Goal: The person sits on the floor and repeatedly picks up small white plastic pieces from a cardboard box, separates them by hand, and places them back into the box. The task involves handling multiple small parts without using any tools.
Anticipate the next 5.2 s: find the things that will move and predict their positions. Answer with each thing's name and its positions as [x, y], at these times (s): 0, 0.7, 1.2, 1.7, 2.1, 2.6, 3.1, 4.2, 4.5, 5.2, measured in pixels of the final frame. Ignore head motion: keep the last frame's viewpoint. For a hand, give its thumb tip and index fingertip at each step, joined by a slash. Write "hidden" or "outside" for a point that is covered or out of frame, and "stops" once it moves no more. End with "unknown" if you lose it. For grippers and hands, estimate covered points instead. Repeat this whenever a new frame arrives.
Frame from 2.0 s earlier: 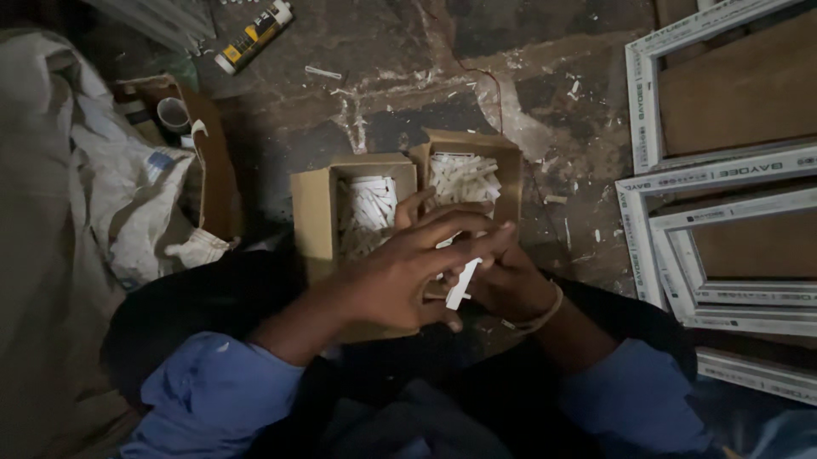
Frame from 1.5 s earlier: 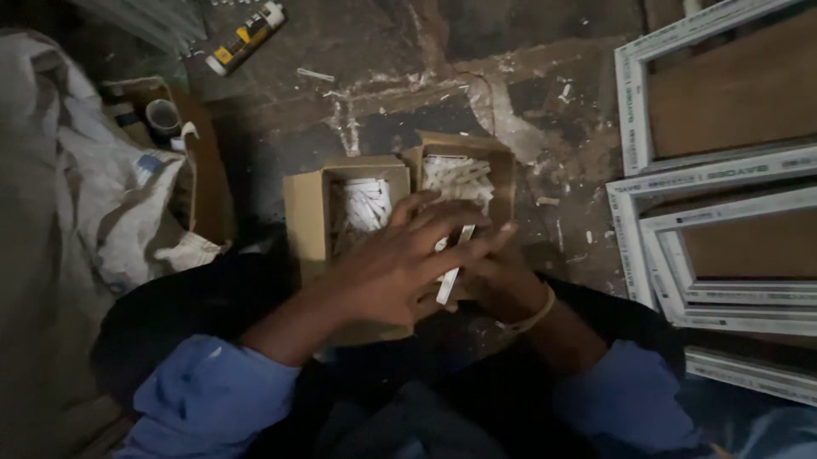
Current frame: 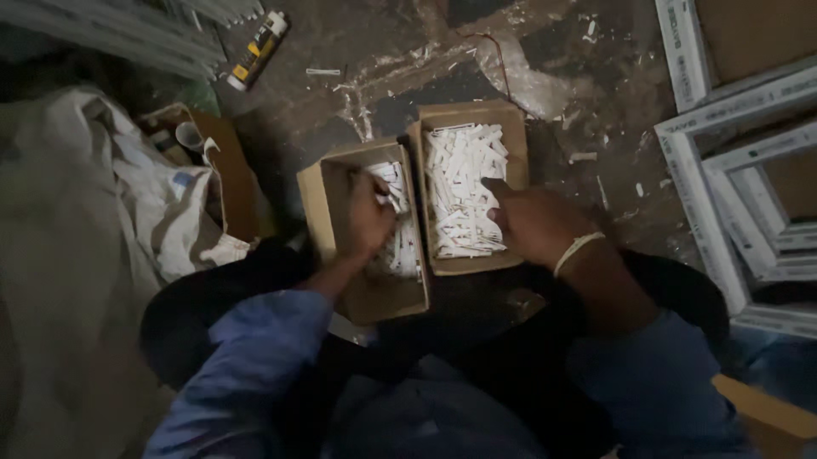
white plastic channel piece: hidden hidden hidden [403, 217] [407, 217] [416, 213] [325, 167] [373, 194] hidden hidden
white plastic strip: hidden hidden hidden [409, 223] [411, 217] [420, 213] [458, 210] hidden hidden hidden
left hand: [378, 204]/[375, 184] [382, 248]/[381, 235] [370, 208]/[377, 191] [401, 228]/[397, 193] [393, 217]/[409, 200] [416, 227]/[420, 205] [300, 146]/[316, 143] [379, 198]/[362, 179] [382, 218]/[375, 211] [424, 228]/[418, 229]
right hand: [489, 211]/[483, 173] [488, 150]/[492, 134] [425, 148]/[435, 144] [426, 233]/[421, 217] [423, 222]/[420, 208] [430, 227]/[435, 219] [487, 209]/[492, 204] [459, 225]/[461, 211] [445, 222]/[446, 191] [413, 237]/[410, 211]

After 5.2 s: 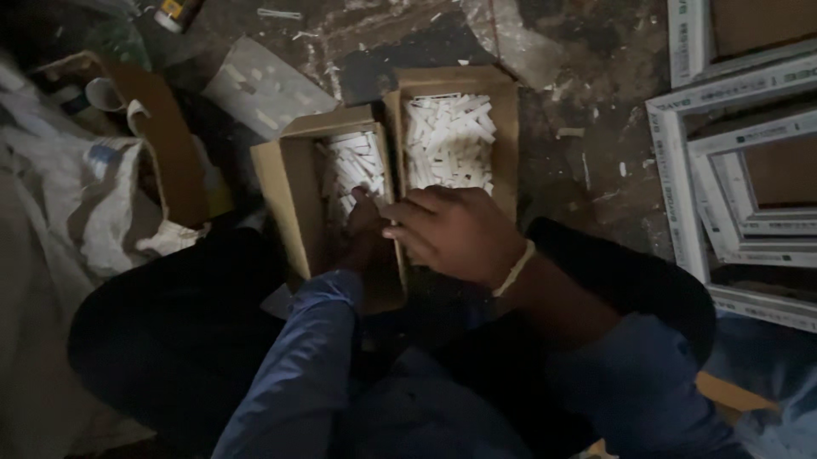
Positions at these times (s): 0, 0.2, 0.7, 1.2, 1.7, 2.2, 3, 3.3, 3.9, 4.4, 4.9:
white plastic strip: hidden hidden hidden [420, 143] [390, 150] [412, 173] [415, 174] [426, 173] [422, 202] [429, 213] [423, 221]
white plastic channel piece: hidden hidden hidden [419, 144] [388, 151] [411, 177] [412, 178] [423, 177] [417, 206] [425, 217] [415, 222]
left hand: [398, 205]/[391, 204] [394, 211]/[388, 210] [381, 167]/[381, 171] [429, 175]/[416, 134] [392, 165]/[370, 136] [386, 170]/[386, 164] [403, 208]/[406, 190] [400, 204]/[408, 185] [387, 220]/[401, 199] [395, 238]/[402, 219] [402, 232]/[404, 217]
right hand: [389, 241]/[386, 210] [399, 236]/[398, 213] [415, 156]/[423, 137] [429, 152]/[434, 126] [438, 166]/[437, 140] [407, 205]/[404, 208] [405, 222]/[406, 214] [402, 226]/[408, 218] [429, 217]/[449, 210] [439, 220]/[471, 196] [419, 233]/[433, 215]

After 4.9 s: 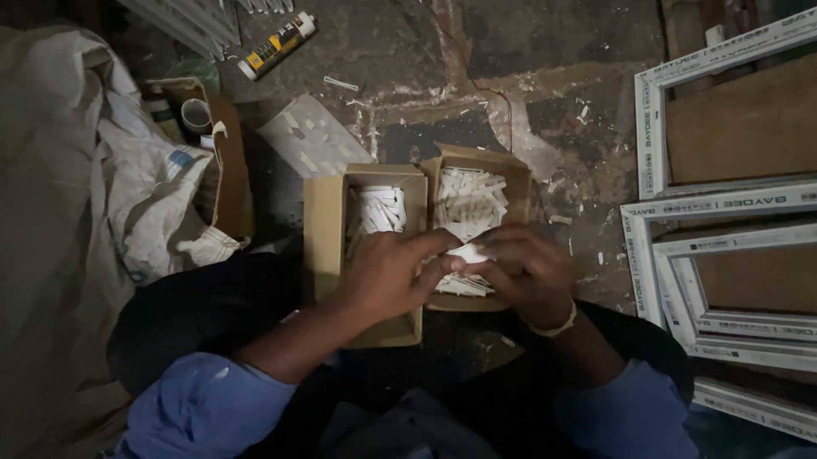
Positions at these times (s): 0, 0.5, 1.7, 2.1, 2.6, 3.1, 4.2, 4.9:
white plastic strip: [470, 254] [485, 241] hidden hidden hidden hidden hidden hidden
white plastic channel piece: [463, 254] [372, 195] hidden hidden hidden hidden hidden hidden
white plastic strip: hidden hidden [431, 258] [478, 241] hidden hidden hidden hidden
white plastic strip: hidden hidden hidden hidden hidden hidden [459, 234] [460, 261]
left hand: [450, 261]/[451, 250] [352, 174]/[366, 178] [420, 206]/[444, 176] [411, 199]/[396, 184] [416, 252]/[397, 231] [398, 210]/[390, 199] [458, 290]/[459, 167] [465, 313]/[485, 207]
right hand: [466, 263]/[483, 248] [498, 246]/[516, 243] [442, 286]/[439, 267] [505, 255]/[511, 233] [495, 240]/[514, 214] [476, 230]/[489, 211] [466, 267]/[473, 263] [460, 298]/[458, 286]

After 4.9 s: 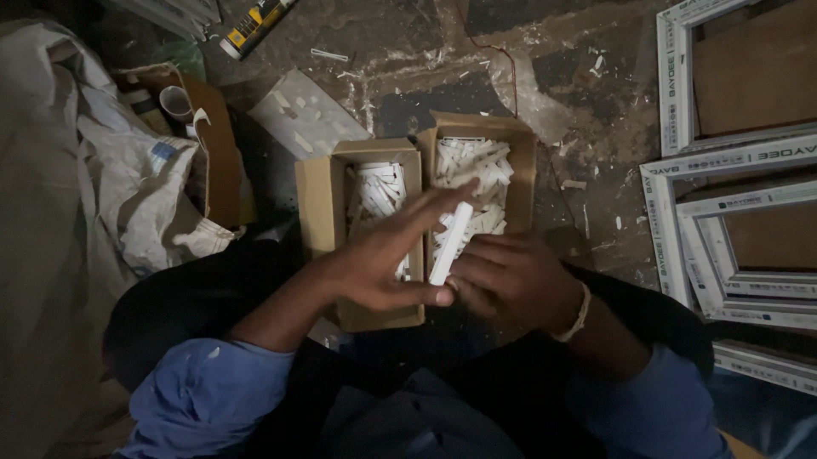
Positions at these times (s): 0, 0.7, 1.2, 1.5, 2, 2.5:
white plastic strip: [451, 244] [459, 255] [471, 272] [462, 264] [453, 280] [393, 204]
left hand: [456, 300]/[473, 184] [460, 313]/[491, 202] [455, 334]/[492, 208] [453, 326]/[476, 188] [442, 338]/[470, 209] [415, 271]/[377, 127]
right hand: [454, 282]/[451, 270] [461, 295]/[459, 291] [472, 319]/[468, 310] [470, 309]/[472, 300] [470, 277]/[466, 274] [485, 235]/[506, 231]

